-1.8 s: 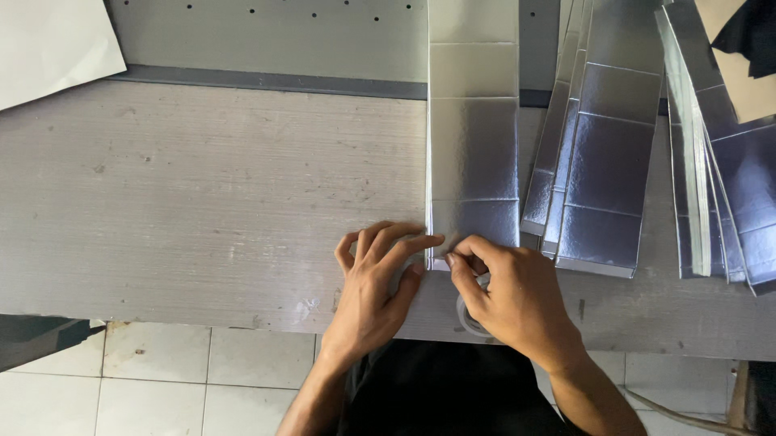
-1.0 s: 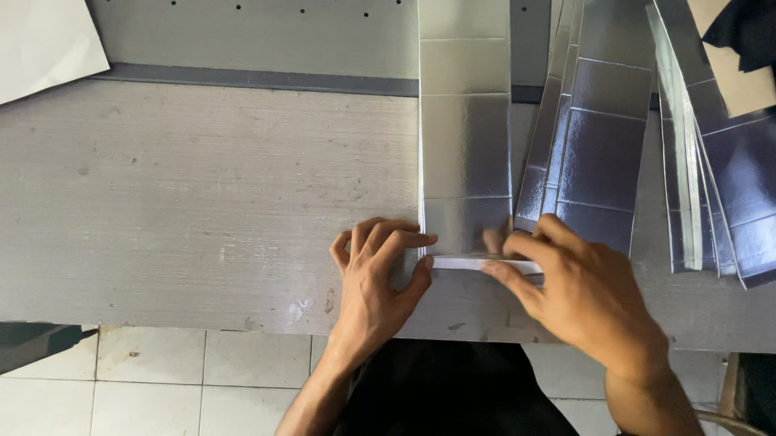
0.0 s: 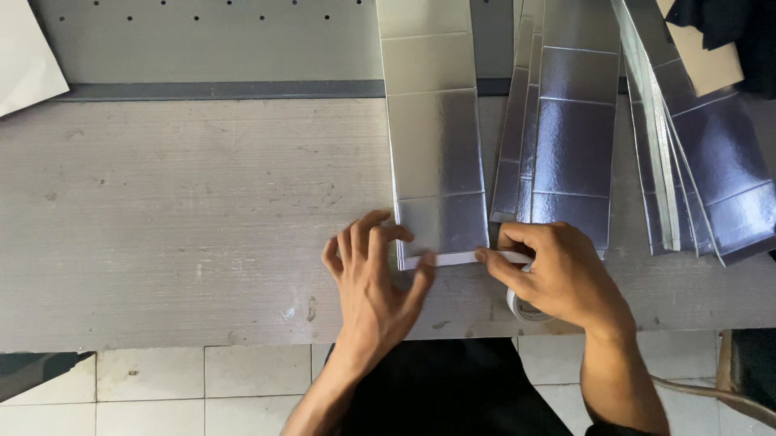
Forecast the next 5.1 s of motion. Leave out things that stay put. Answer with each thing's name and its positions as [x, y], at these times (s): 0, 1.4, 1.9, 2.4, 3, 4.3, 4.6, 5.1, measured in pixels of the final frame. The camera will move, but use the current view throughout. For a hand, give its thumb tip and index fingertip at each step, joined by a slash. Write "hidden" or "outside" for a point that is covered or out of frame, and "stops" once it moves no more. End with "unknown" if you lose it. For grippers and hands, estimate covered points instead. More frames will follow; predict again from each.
white tape roll: [529, 300] [584, 318] [632, 355] [608, 355] [449, 319] [529, 302] stops
creased silver cardboard sheet: [432, 93] [432, 93] [487, 88] [564, 107] stops
left hand: [430, 258]/[410, 240] [477, 245]/[474, 193] [545, 275]/[563, 216] [507, 293]/[514, 236] [401, 284]/[403, 245] [401, 263]/[410, 245] [403, 262]/[412, 246] [427, 258]/[410, 241]
right hand: [482, 254]/[514, 273] [612, 401]/[591, 353] [688, 347]/[632, 341] [641, 385]/[572, 267] [415, 263]/[424, 275] [491, 260]/[527, 276] [486, 257]/[532, 274] [476, 257]/[526, 274]

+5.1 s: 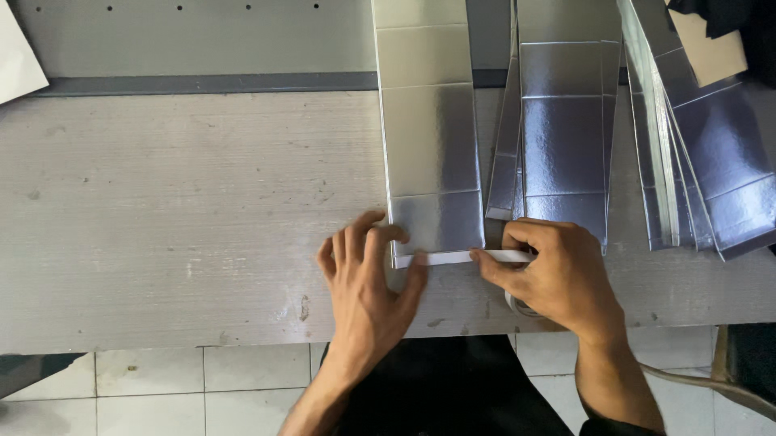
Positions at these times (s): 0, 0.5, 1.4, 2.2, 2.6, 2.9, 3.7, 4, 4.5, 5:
white tape roll: [525, 300] [523, 303] [586, 361] [604, 364] [476, 307] [443, 309] [506, 279] [529, 269] [519, 299] [517, 300]
creased silver cardboard sheet: [427, 87] [427, 87] [427, 87] [570, 103] [561, 101] stops
left hand: [421, 256]/[404, 239] [391, 257]/[399, 228] [476, 246]/[487, 194] [577, 297]/[607, 234] [384, 275]/[401, 245] [372, 276]/[402, 247] [395, 259]/[403, 246] [398, 260]/[405, 249] [399, 262]/[408, 250] [420, 254]/[405, 243]
right hand: [472, 254]/[523, 271] [474, 255]/[520, 270] [620, 397]/[574, 361] [645, 404]/[588, 327] [466, 285]/[473, 299] [417, 261]/[418, 269] [413, 255]/[430, 259] [479, 274]/[500, 256] [481, 256]/[526, 272] [476, 255]/[526, 272]

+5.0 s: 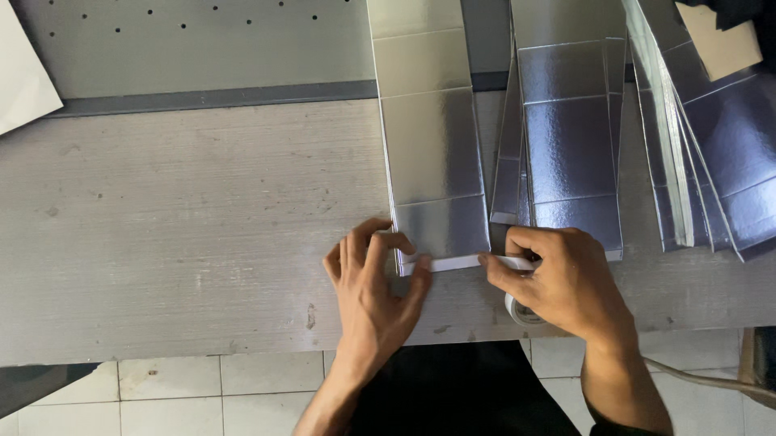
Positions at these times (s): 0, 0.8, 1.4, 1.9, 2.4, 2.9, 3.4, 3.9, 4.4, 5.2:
white tape roll: [525, 305] [523, 314] [536, 312] [534, 316] [617, 384] [614, 366] [612, 364] [617, 380] [513, 325] [440, 320]
creased silver cardboard sheet: [427, 96] [427, 96] [427, 96] [427, 96] [427, 96] [425, 94] [436, 76] [563, 84] [564, 91] [564, 91]
left hand: [424, 261]/[409, 250] [472, 261]/[489, 209] [473, 254]/[479, 198] [491, 253]/[481, 196] [482, 271]/[489, 219] [481, 275]/[492, 239] [490, 265]/[515, 223] [634, 316]/[621, 212] [397, 282]/[416, 248] [377, 289]/[400, 255]
right hand: [482, 260]/[534, 276] [481, 253]/[503, 280] [510, 240]/[537, 282] [511, 243]/[538, 283] [695, 427]/[620, 378] [662, 366]/[632, 366] [647, 352]/[634, 368] [654, 390]/[630, 389] [520, 309]/[516, 222] [416, 271]/[421, 276]

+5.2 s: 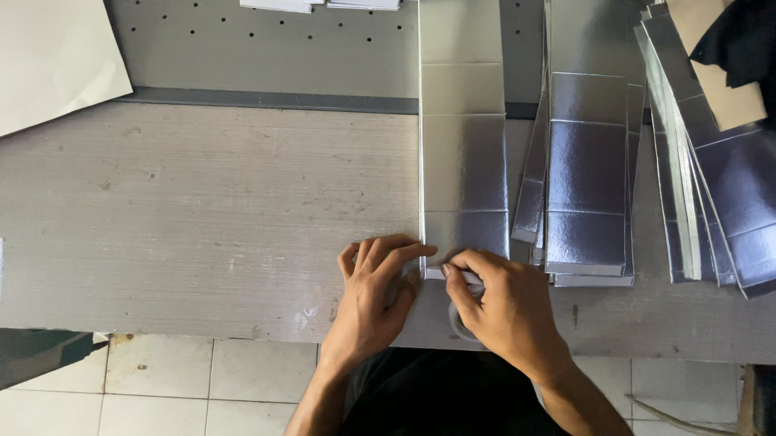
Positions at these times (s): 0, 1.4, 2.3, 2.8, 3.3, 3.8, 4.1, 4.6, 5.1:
white tape roll: [466, 317] [547, 317] [547, 324] [548, 319] [610, 365] [624, 364] [631, 370] [651, 376] [587, 355]
creased silver cardboard sheet: [463, 116] [463, 116] [463, 116] [463, 116] [463, 116] [465, 117] [461, 120] [474, 98] [605, 137]
left hand: [408, 283]/[434, 252] [431, 272]/[448, 258] [408, 269]/[440, 241] [499, 268]/[528, 216] [514, 262]/[527, 215] [502, 285]/[518, 249] [501, 286]/[514, 251] [517, 267]/[537, 254] [540, 318]/[556, 249]
right hand: [446, 269]/[450, 276] [501, 270]/[549, 287] [509, 266]/[529, 292] [532, 253]/[524, 281] outside/[637, 425] outside/[628, 344] [735, 430]/[619, 325] [749, 427]/[654, 353] [592, 355]/[580, 358]

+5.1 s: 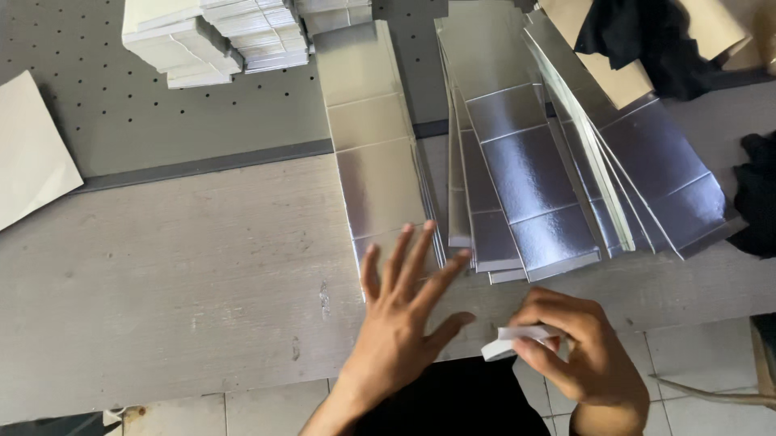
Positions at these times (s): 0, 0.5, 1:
white tape roll: [514, 345] [415, 334] [405, 339]
left hand: [473, 317]/[464, 251] [373, 301]/[368, 269] [334, 315]/[361, 270]
right hand: [516, 344]/[511, 350] [385, 294]/[394, 306] [373, 291]/[386, 298]

